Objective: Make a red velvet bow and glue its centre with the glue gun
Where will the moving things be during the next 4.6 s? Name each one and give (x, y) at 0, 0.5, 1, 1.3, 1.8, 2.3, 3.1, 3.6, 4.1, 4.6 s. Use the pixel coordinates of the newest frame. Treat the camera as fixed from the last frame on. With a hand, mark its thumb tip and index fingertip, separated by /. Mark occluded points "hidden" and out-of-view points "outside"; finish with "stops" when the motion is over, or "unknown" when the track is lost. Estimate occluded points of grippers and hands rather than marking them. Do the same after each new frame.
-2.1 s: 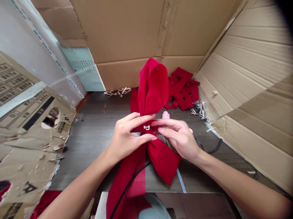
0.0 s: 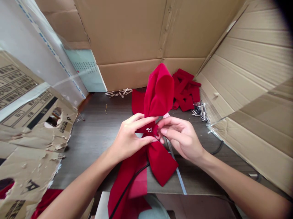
left hand: (159, 140)/(157, 118) (163, 144)/(161, 121) (159, 136)/(161, 118) (160, 138)/(161, 120) (155, 137)/(153, 113) (157, 137)/(155, 113) (160, 141)/(156, 118) (160, 142)/(156, 118) stops
right hand: (159, 131)/(159, 128) (152, 133)/(159, 127) (158, 128)/(158, 126) (152, 132)/(156, 127) (164, 125)/(162, 124) (157, 127)/(157, 120) (153, 129)/(154, 127) (155, 130)/(154, 129) (155, 131)/(153, 129) (154, 131)/(156, 131)

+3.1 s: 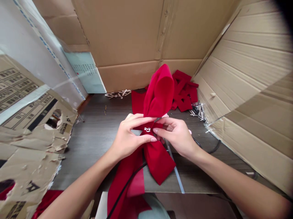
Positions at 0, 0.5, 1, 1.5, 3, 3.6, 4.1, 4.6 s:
red velvet bow: (149, 128) (149, 128) (150, 129) (150, 129) (150, 131) (154, 130) (155, 130) (155, 127)
left hand: (159, 141)/(154, 119) (158, 141)/(155, 118) (159, 143)/(156, 120) (160, 143)/(156, 119) (158, 141)/(158, 120) (161, 142)/(163, 126) (155, 137)/(151, 119) (160, 138)/(158, 133)
right hand: (152, 129)/(153, 127) (153, 130)/(153, 129) (153, 132)/(152, 129) (152, 132)/(155, 131) (154, 133)/(157, 134) (149, 133)/(152, 133) (152, 135)/(157, 135) (156, 127)/(156, 128)

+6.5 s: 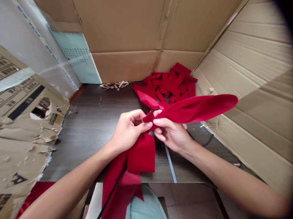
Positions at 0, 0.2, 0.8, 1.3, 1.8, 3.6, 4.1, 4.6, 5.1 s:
red velvet bow: (153, 121) (154, 121) (159, 127) (158, 124) (147, 120) (148, 135) (149, 138) (150, 133) (147, 128)
left hand: (160, 124)/(149, 126) (161, 125)/(149, 126) (160, 130)/(152, 130) (156, 128)/(150, 133) (152, 120)/(151, 116) (155, 143)/(157, 133) (153, 146)/(153, 137) (156, 141)/(151, 130) (151, 135)/(147, 126)
right hand: (154, 120)/(155, 115) (155, 120)/(157, 116) (162, 123)/(161, 122) (156, 120)/(152, 119) (150, 122)/(156, 118) (152, 137)/(156, 139) (152, 142)/(156, 143) (151, 132)/(158, 139) (146, 126)/(152, 133)

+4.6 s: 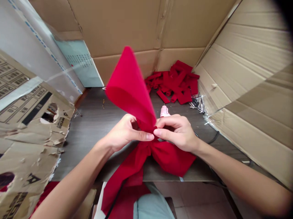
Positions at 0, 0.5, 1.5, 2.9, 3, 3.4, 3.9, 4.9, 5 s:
red velvet bow: (151, 133) (149, 128) (149, 127) (147, 125) (147, 126) (148, 126) (147, 125) (146, 129) (145, 128)
pink glue gun: (167, 115) (167, 115) (167, 115) (167, 115) (167, 115) (167, 115) (167, 115) (196, 89) (206, 91)
left hand: (158, 140)/(153, 130) (152, 135)/(148, 127) (154, 131)/(149, 131) (147, 125)/(144, 130) (147, 125)/(143, 131) (148, 128)/(144, 132) (149, 126)/(149, 123) (148, 137)/(149, 124) (146, 136)/(148, 122)
right hand: (152, 132)/(160, 139) (147, 126)/(154, 133) (148, 126)/(153, 132) (147, 128)/(152, 130) (147, 129)/(153, 130) (149, 125)/(154, 126) (170, 106)/(172, 109) (183, 101)/(183, 100) (190, 106)/(188, 100)

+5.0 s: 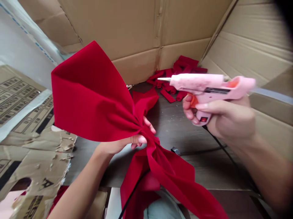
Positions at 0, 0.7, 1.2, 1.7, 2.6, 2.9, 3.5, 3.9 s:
red velvet bow: (146, 133) (142, 134) (142, 135) (140, 134) (139, 133) (138, 131) (137, 128) (136, 123)
pink glue gun: (207, 90) (200, 122) (198, 123) (200, 125) (200, 127) (199, 127) (221, 102) (217, 89)
left hand: (147, 141)/(149, 126) (140, 143)/(146, 129) (141, 143)/(145, 133) (140, 142)/(146, 128) (136, 141)/(141, 124) (136, 140)/(138, 123) (138, 134)/(134, 120) (136, 126)/(129, 114)
right hand: (194, 107)/(190, 100) (192, 135)/(191, 139) (192, 137)/(195, 138) (194, 138)/(200, 140) (195, 139)/(203, 142) (194, 138)/(203, 140) (200, 118)/(198, 113) (197, 100)/(198, 94)

